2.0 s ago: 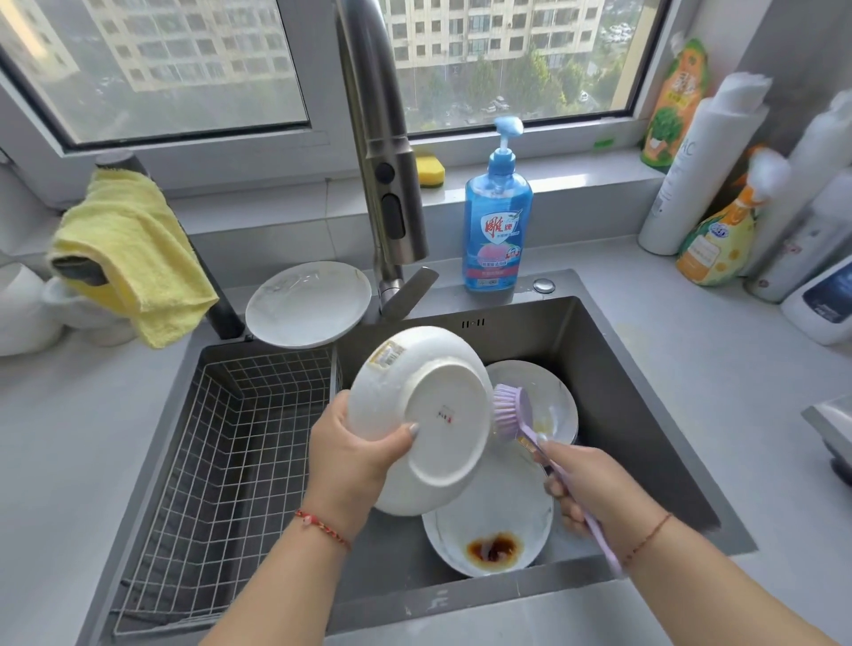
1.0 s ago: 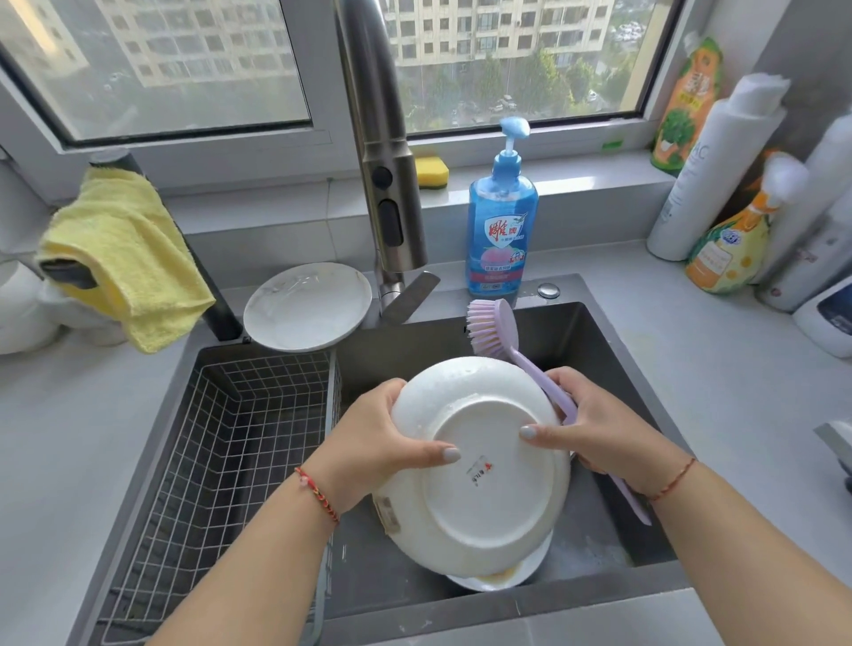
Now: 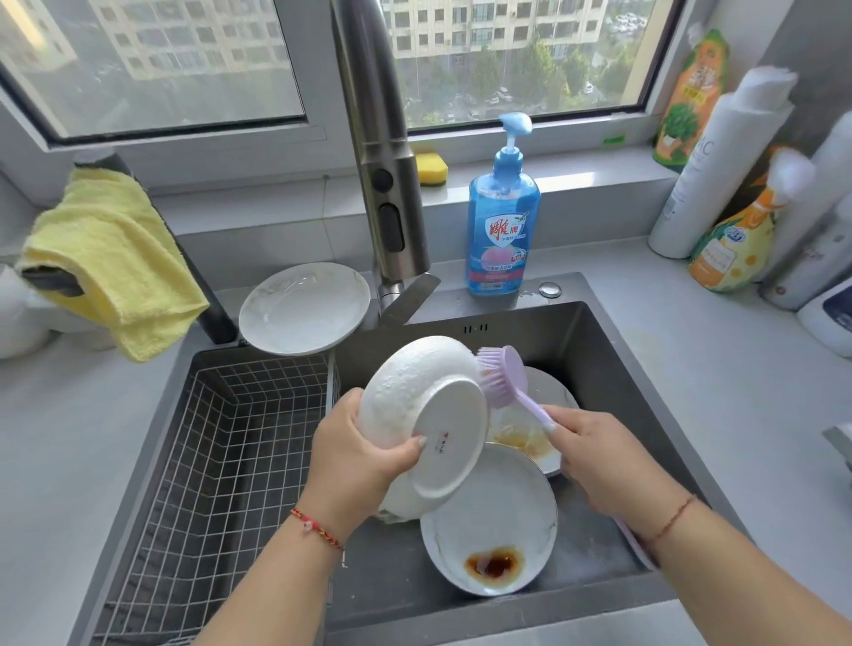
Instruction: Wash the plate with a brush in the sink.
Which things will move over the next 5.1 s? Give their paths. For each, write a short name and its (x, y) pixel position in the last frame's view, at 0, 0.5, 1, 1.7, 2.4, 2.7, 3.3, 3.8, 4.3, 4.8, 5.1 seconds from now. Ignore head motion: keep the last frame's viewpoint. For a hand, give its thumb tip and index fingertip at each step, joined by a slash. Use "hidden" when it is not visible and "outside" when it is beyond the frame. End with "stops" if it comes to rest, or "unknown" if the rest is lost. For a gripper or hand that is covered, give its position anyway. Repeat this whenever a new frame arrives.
purple dish brush: (535, 410) (534, 405) (536, 442) (523, 375) (437, 443) (527, 420) (531, 438) (537, 440) (510, 383) (483, 405) (478, 407)
white plate: (423, 426) (419, 433) (437, 415) (463, 473) (421, 440) (406, 431) (391, 425) (378, 414) (409, 437) (402, 437) (395, 431)
left hand: (422, 445)/(393, 421) (427, 450)/(390, 417) (431, 438)/(389, 392) (448, 484)/(433, 434) (418, 444)/(395, 421) (408, 447)/(375, 425) (392, 446)/(352, 399) (366, 435)/(335, 382) (396, 445)/(361, 400) (400, 432)/(358, 404) (393, 427)/(353, 402)
right hand: (546, 411)/(511, 394) (535, 418)/(518, 409) (495, 438)/(492, 442) (510, 468)/(517, 403) (454, 472)/(428, 423) (539, 425)/(504, 412) (554, 454)/(516, 442) (554, 451)/(520, 440) (519, 401)/(488, 370) (500, 429)/(488, 363) (494, 428)/(483, 369)

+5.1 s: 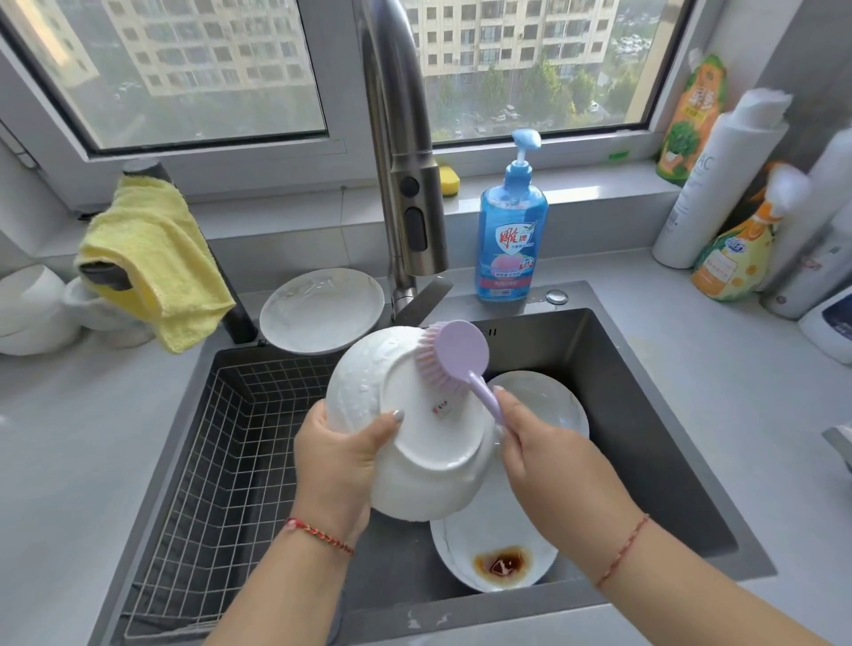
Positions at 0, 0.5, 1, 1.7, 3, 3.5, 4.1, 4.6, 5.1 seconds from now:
purple dish brush: (490, 400) (485, 405) (516, 390) (528, 401) (515, 416) (514, 411) (512, 412) (532, 420) (561, 428)
white plate: (411, 422) (393, 414) (381, 415) (362, 406) (309, 319) (312, 318) (317, 310) stops
left hand: (410, 417)/(371, 395) (385, 409)/(353, 387) (346, 405)/(339, 384) (314, 403)/(323, 380) (296, 368)/(309, 356) (300, 372)/(314, 355) (311, 374)/(319, 357) (316, 358)/(331, 354) (448, 469)/(462, 447)
right hand: (506, 419)/(495, 364) (498, 421)/(485, 377) (523, 406)/(497, 375) (535, 424)/(509, 399) (526, 435)/(499, 407) (523, 429)/(499, 397) (518, 429)/(496, 399) (543, 442)/(516, 409) (573, 445)/(550, 417)

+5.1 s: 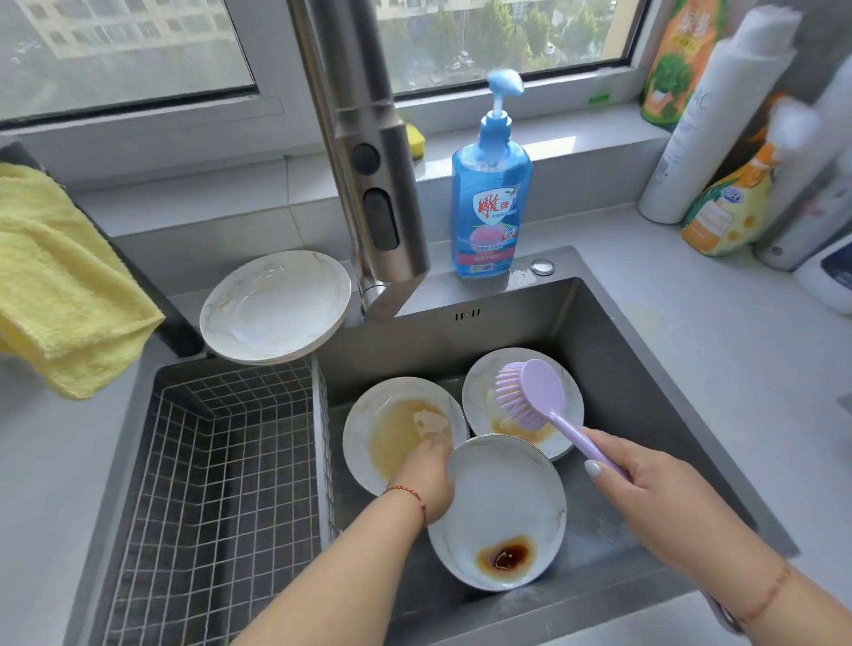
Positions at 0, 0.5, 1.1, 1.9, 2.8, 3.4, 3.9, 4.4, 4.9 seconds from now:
purple dish brush: (575, 437) (610, 434) (634, 433) (545, 500) (486, 436) (484, 430) (469, 508) (487, 543) (531, 475)
white plate with dark sauce: (498, 512) (498, 512) (505, 513) (476, 460) (486, 461) (477, 470) (476, 460) (449, 455) (446, 447)
left hand: (442, 470)/(455, 442) (441, 462)/(457, 449) (461, 458)/(462, 464) (403, 455)/(422, 448) (393, 453)/(430, 438) (390, 455)/(427, 441) (384, 453)/(418, 437) (364, 447)/(394, 429) (362, 442)/(385, 424)
right hand: (588, 452)/(562, 427) (621, 451)/(590, 422) (641, 449)/(621, 425) (569, 504)/(518, 472) (506, 446)/(467, 403) (513, 442)/(470, 398) (485, 508)/(442, 474) (504, 537)/(455, 513) (568, 483)/(510, 434)

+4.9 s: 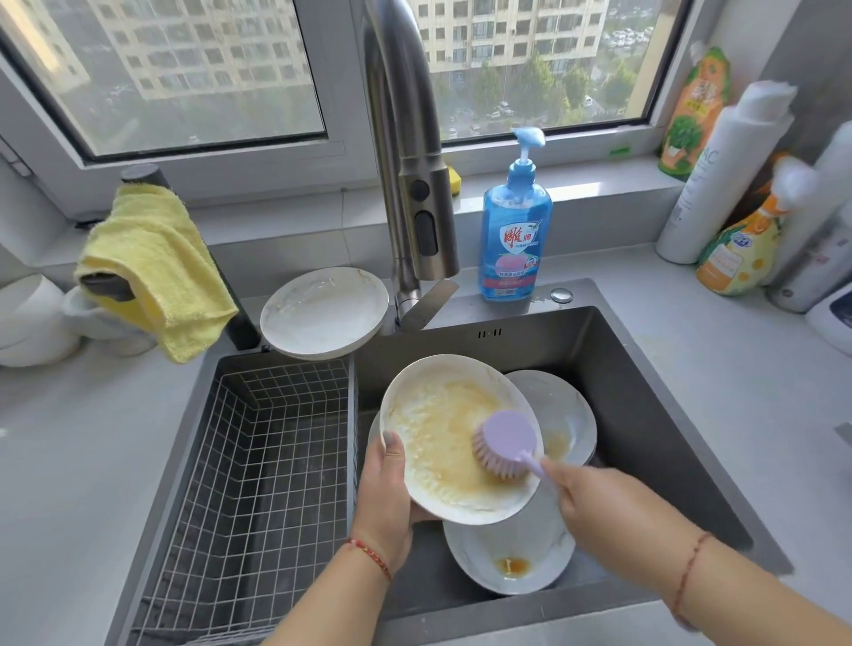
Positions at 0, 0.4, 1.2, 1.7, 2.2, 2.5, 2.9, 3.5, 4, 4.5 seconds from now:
purple dish brush: (535, 466) (528, 497) (571, 404) (577, 457) (550, 471) (555, 441) (488, 453) (506, 423) (551, 433) (549, 384)
white plate with dark sauce: (462, 438) (453, 432) (473, 441) (491, 453) (464, 464) (458, 453) (457, 458) (461, 456) (447, 416) (474, 458)
left hand: (390, 426)/(410, 416) (384, 423)/(406, 416) (394, 425)/(418, 417) (410, 435)/(428, 439) (456, 535)/(476, 503) (460, 476)/(430, 463) (464, 466)/(440, 436) (462, 468)/(440, 438) (445, 428)/(401, 396) (460, 459)/(424, 407)
right hand: (568, 474)/(518, 429) (545, 499)/(495, 464) (562, 415)/(566, 424) (565, 468)/(561, 468) (523, 464)/(516, 471) (561, 438)/(541, 452) (503, 478)/(471, 439) (523, 443)/(480, 416) (529, 423)/(529, 444) (515, 439)/(525, 383)

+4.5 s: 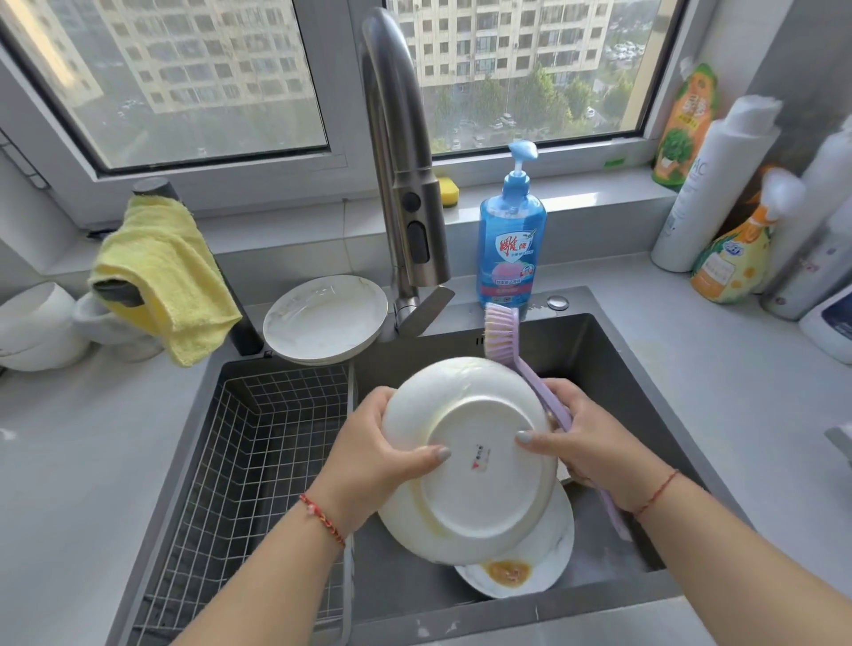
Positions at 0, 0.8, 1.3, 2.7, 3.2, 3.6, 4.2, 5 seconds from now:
purple dish brush: (541, 388) (550, 421) (551, 424) (536, 384) (554, 378) (471, 424) (505, 397) (547, 437)
white plate with dark sauce: (467, 459) (441, 441) (441, 436) (473, 475) (451, 448) (435, 442) (435, 440) (385, 419)
left hand: (452, 459)/(419, 409) (445, 448)/(416, 426) (444, 451)/(416, 432) (463, 479)/(436, 425) (449, 460)/(419, 433) (440, 452)/(411, 429) (437, 458)/(408, 438) (345, 418)/(344, 380)
right hand: (507, 441)/(518, 387) (557, 426)/(535, 397) (558, 431)/(533, 401) (512, 461)/(526, 406) (561, 388)/(547, 367) (496, 452)/(464, 409) (521, 409)/(479, 384) (568, 452)/(530, 422)

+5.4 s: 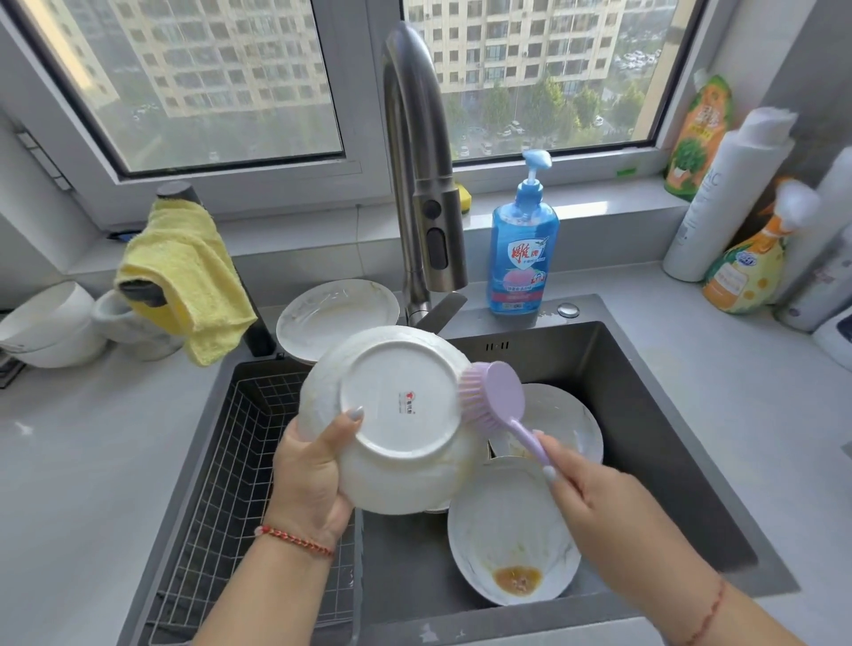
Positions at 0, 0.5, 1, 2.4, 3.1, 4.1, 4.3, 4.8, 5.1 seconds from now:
purple dish brush: (530, 441) (498, 431) (509, 433) (521, 423) (525, 423) (563, 440) (572, 446) (610, 452) (607, 449)
white plate with dark sauce: (394, 420) (412, 430) (364, 420) (331, 310) (337, 319) stops
left hand: (364, 414)/(355, 381) (414, 424)/(376, 394) (379, 419)/(340, 397) (334, 369)/(332, 353) (328, 377)/(340, 362) (400, 381)/(400, 376) (449, 454)/(458, 439) (474, 480)/(475, 467) (483, 480)/(485, 484)
right hand: (546, 463)/(519, 418) (518, 448)/(510, 378) (525, 446)/(505, 411) (534, 441)/(516, 411) (532, 442)/(514, 411) (575, 453)/(556, 422) (584, 458)/(563, 426) (620, 465)/(597, 431) (617, 460)/(593, 428)

